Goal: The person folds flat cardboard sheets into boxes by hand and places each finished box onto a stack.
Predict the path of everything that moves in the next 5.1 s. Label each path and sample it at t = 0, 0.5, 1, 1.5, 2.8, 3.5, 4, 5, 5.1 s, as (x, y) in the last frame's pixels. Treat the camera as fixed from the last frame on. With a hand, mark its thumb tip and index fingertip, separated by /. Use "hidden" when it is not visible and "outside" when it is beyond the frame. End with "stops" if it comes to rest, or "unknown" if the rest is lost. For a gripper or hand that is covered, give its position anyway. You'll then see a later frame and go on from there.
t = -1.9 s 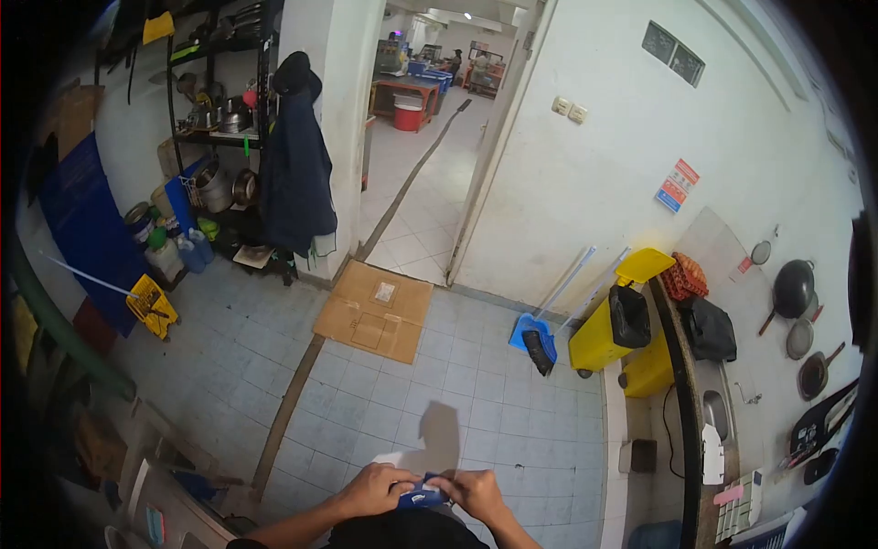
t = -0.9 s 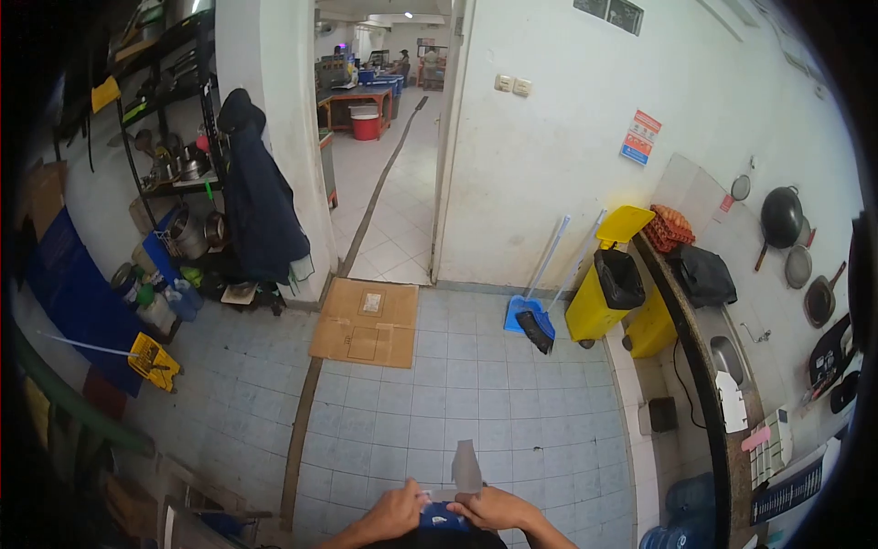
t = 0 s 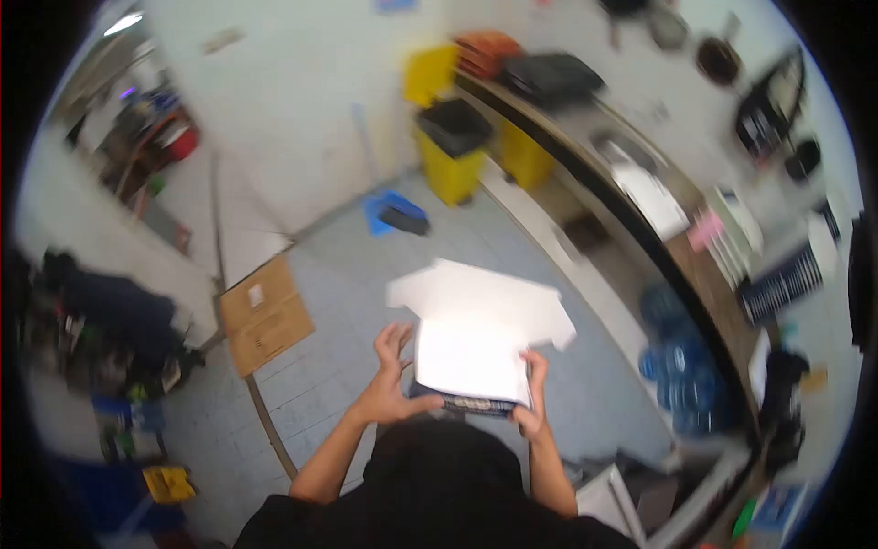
blue and white cardboard box: (472, 343) (634, 331) (733, 318) (827, 255) (817, 248) (813, 249) (819, 249) stops
blue and white cardboard box: (650, 200) (650, 200) (650, 200) (650, 200) (650, 200) (650, 200) (650, 200) (647, 221) (674, 240)
left hand: (442, 391)/(396, 322) (627, 303)/(619, 292) (734, 284)/(727, 281) (826, 233)/(820, 239) (817, 238)/(814, 235) (808, 241)/(804, 241) (813, 241)/(805, 236) (675, 229)/(676, 223) (686, 225)/(684, 223)
right hand: (512, 415)/(524, 352) (657, 358)/(656, 354) (755, 330)/(747, 333) (843, 270)/(837, 271) (825, 268)/(822, 269) (822, 274)/(819, 275) (832, 257)/(834, 262) (686, 232)/(683, 231) (705, 230)/(701, 230)

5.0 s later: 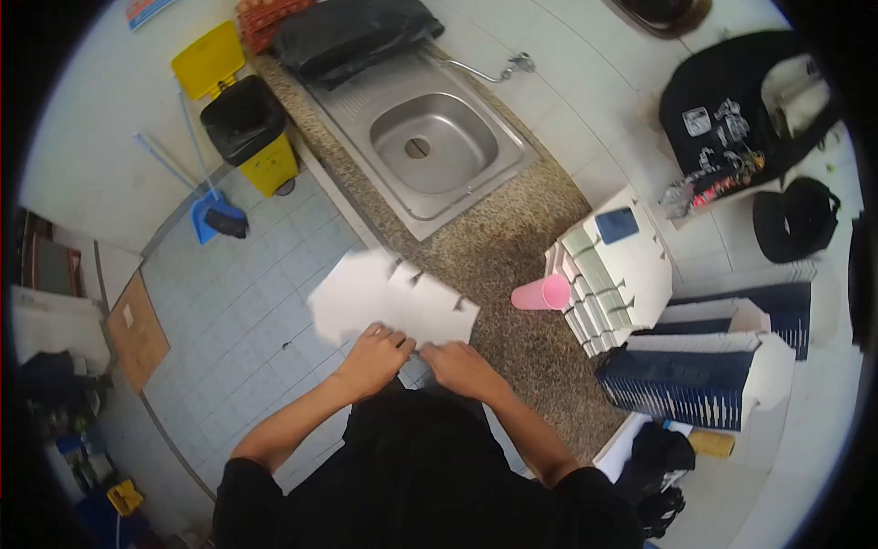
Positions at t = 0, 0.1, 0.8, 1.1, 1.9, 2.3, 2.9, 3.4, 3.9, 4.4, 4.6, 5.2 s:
blue and white cardboard box: (391, 302) (420, 355) (535, 424) (570, 463) (596, 453) (604, 449) (605, 423) (588, 425) (591, 455) (596, 448) (590, 456) (588, 468)
left hand: (401, 358)/(405, 345) (410, 366)/(411, 359) (534, 428)/(537, 425) (578, 457)/(583, 453) (608, 436)/(610, 422) (607, 460)/(614, 452) (580, 464)/(599, 435) (565, 424)/(576, 421) (608, 457)/(619, 436) (584, 462)/(589, 453) (582, 476)/(592, 460) (582, 474)/(581, 467)
right hand: (436, 353)/(437, 345) (453, 382)/(451, 372) (556, 436)/(562, 429) (583, 461)/(587, 450) (610, 462)/(612, 458) (616, 458)/(615, 454) (592, 453)/(595, 444) (613, 442)/(614, 423) (598, 453)/(591, 461) (598, 463)/(600, 460) (587, 469)/(581, 461) (589, 473)/(588, 472)

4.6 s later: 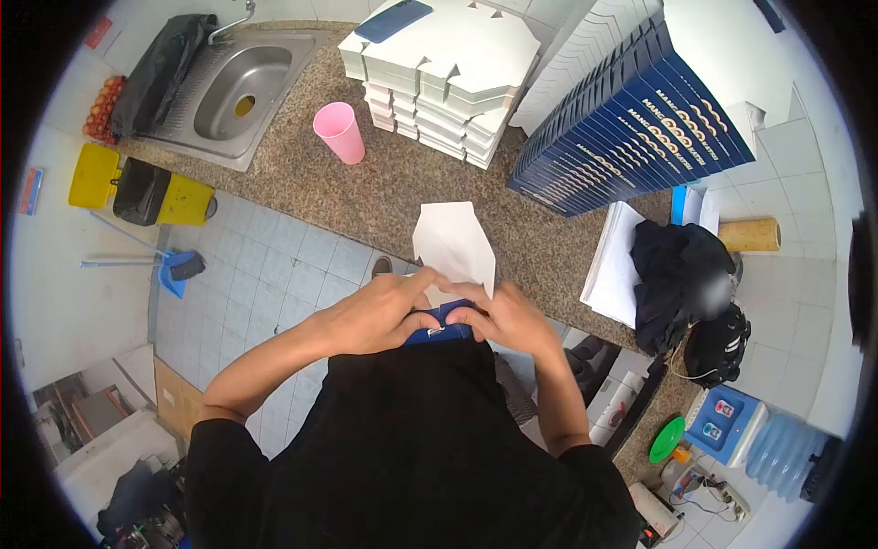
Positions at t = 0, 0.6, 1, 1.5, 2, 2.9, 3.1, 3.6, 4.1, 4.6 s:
blue and white cardboard box: (447, 288) (449, 309) (458, 312) (502, 233) (758, 132) (746, 47) (742, 44) (730, 42) (720, 38) (743, 52)
left hand: (433, 326)/(447, 294) (422, 322)/(422, 310) (443, 336)/(435, 318) (481, 321)/(471, 249) (731, 125)/(686, 6) outside (717, 8)/(700, 11) (702, 13)/(683, 14) (657, 3)/(638, 0) (686, 16)/(663, 4)
right hand: (451, 312)/(451, 302) (460, 317)/(478, 318) (464, 334)/(479, 328) (490, 325)/(533, 279) (808, 242)/(796, 178) (774, 108)/(752, 102) (759, 100)/(748, 99) (752, 94)/(749, 99) (749, 112)/(747, 124) (792, 116)/(784, 130)

